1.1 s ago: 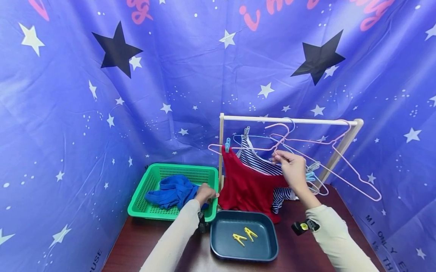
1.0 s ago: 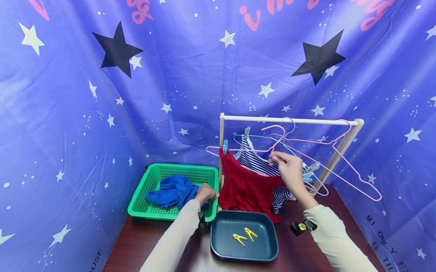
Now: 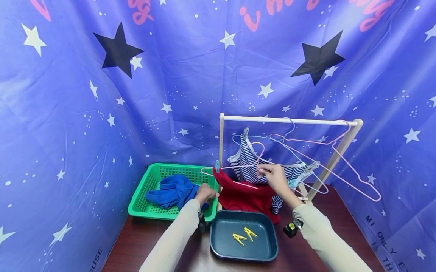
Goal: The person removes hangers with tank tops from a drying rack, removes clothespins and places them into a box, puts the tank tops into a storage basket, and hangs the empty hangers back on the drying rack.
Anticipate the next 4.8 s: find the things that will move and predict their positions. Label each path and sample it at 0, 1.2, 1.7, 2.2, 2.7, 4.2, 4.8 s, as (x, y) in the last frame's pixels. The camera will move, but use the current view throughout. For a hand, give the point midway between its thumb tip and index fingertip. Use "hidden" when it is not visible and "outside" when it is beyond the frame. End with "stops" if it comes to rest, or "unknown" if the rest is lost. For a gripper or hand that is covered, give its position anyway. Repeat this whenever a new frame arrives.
pink wire hanger: (255, 172) (251, 176) stops
light blue clothespin: (217, 166) (215, 175) (215, 175) (214, 175) (215, 176) stops
left hand: (220, 195) (221, 196) (214, 191) (215, 173) (219, 172) stops
right hand: (264, 169) (261, 174) stops

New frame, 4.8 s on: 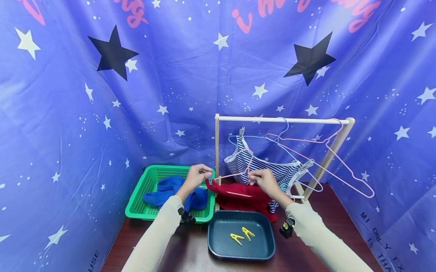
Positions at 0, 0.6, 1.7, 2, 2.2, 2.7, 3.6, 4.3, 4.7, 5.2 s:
pink wire hanger: (246, 178) (246, 178) (245, 181) (245, 181) (245, 181) (243, 179) (242, 180) (241, 181) (240, 181) (237, 181)
light blue clothespin: (210, 179) (210, 178) (208, 177) (209, 179) (212, 181) (226, 195) (239, 220) hidden hidden hidden
left hand: (217, 173) (216, 171) (214, 170) (216, 171) (220, 174) (236, 189) (248, 221) (244, 228) (241, 229) (240, 229)
right hand: (255, 176) (255, 176) (254, 180) (254, 179) (254, 179) (253, 178) (251, 179) (249, 179) (248, 179) (245, 180)

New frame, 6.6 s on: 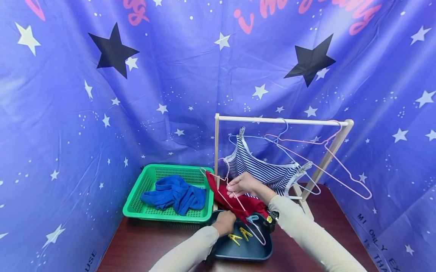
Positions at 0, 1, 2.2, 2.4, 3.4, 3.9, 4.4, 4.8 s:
red tank top: (238, 203) (240, 204) (239, 198) (239, 198) (256, 205) stops
light blue clothespin: (253, 219) (255, 216) (253, 217) (252, 217) (247, 216) stops
left hand: (237, 228) (239, 222) (265, 223) (262, 223) (260, 213) (258, 211) stops

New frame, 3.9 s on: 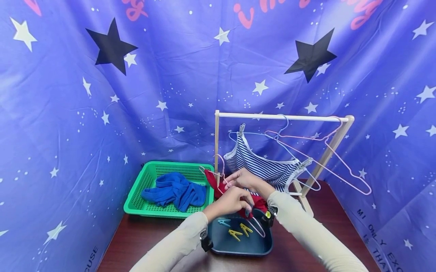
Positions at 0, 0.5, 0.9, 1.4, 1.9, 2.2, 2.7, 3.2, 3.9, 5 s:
pink wire hanger: (225, 186) (224, 187) (224, 187) (226, 186) (230, 183) (230, 181) (232, 178) stops
red tank top: (257, 202) (254, 203) (254, 203) (254, 203) (248, 203) (244, 201) (241, 198) stops
light blue clothespin: (247, 212) (245, 211) (246, 213) (246, 215) (239, 215) (236, 218) hidden hidden hidden hidden
left hand: (259, 207) (256, 205) (257, 205) (257, 208) (249, 209) (249, 215) (249, 222) (249, 223) (247, 225) (245, 231)
right hand: (233, 185) (235, 186) (235, 187) (239, 187) (239, 185) (241, 183) (244, 178) stops

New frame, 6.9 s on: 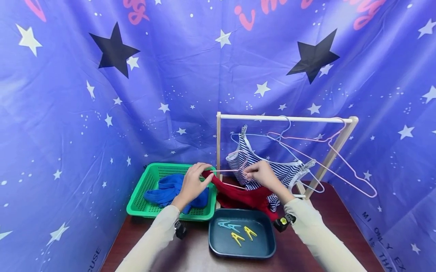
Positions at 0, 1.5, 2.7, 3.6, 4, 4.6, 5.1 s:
left hand: (219, 171) (216, 174) (202, 173) (198, 174) stops
right hand: (251, 175) (252, 174) (256, 175) (258, 174) stops

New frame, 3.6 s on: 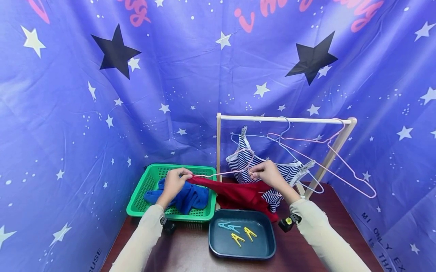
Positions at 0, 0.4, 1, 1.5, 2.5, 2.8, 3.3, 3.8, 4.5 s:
pink wire hanger: (247, 175) (247, 175) (248, 175) (248, 174) (249, 173) (245, 173) (236, 173) (228, 172) (223, 172)
red tank top: (240, 194) (241, 194) (240, 194) (240, 194) (241, 195) (243, 196) (246, 199) (248, 202) (252, 206)
left hand: (198, 175) (197, 175) (197, 178) (198, 177) (199, 180) (206, 180) (224, 183) (246, 192) (259, 196)
right hand: (257, 174) (258, 174) (259, 173) (260, 173) (259, 171) (255, 172) (247, 174) (239, 174) (234, 173)

